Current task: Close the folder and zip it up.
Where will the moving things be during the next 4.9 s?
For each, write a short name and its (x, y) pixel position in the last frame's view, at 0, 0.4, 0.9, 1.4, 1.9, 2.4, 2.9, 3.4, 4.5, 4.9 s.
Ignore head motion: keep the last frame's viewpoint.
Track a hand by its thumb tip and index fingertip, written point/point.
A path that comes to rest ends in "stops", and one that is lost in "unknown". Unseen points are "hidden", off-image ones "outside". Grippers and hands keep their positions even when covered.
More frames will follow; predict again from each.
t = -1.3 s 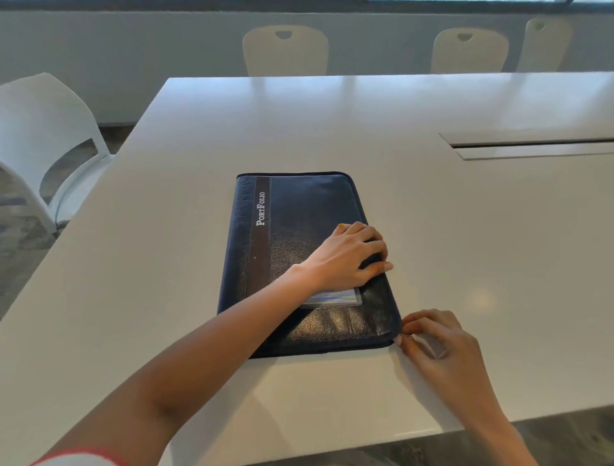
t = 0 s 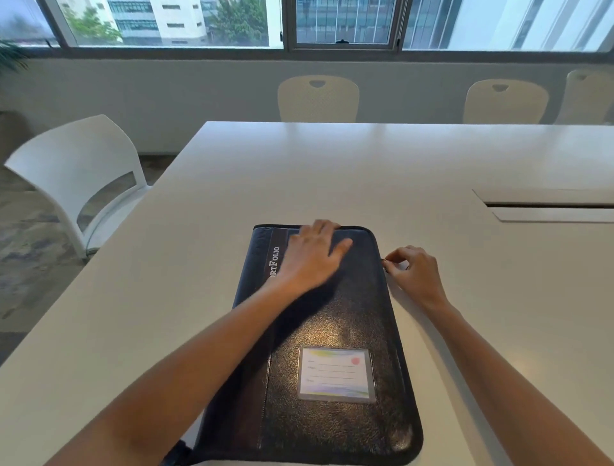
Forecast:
black leather zip portfolio folder: (313, 323) (316, 322) (320, 320) (324, 317) (324, 314) (323, 316) (321, 311) (316, 320) (306, 322) (231, 310)
left hand: (345, 238)/(334, 223) (325, 229)/(315, 226) (327, 231)/(316, 223) (323, 232)/(307, 222) (291, 239)/(264, 235) (290, 238)/(263, 228) (281, 242)/(259, 229) (274, 272)/(255, 255) (237, 308)/(225, 304) (156, 298)/(151, 289)
right hand: (384, 264)/(385, 266) (387, 261)/(392, 266) (369, 226)/(369, 225) (360, 226)/(364, 229) (341, 221)/(343, 220) (267, 216)/(268, 217) (277, 235)/(269, 226) (332, 289)/(320, 280) (372, 310)/(378, 306) (300, 296)/(308, 290)

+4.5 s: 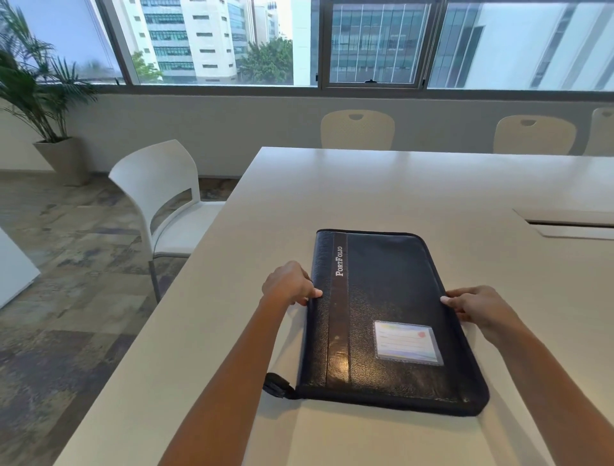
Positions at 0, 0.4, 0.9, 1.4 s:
black leather zip portfolio folder: (380, 307) (318, 293) (269, 295) (268, 298)
left hand: (323, 292)/(309, 290) (260, 279)/(251, 273) (209, 283)/(204, 276) (218, 282)/(202, 280)
right hand: (439, 300)/(442, 298) (378, 283)/(381, 281) (328, 287)/(333, 284) (325, 288)/(330, 286)

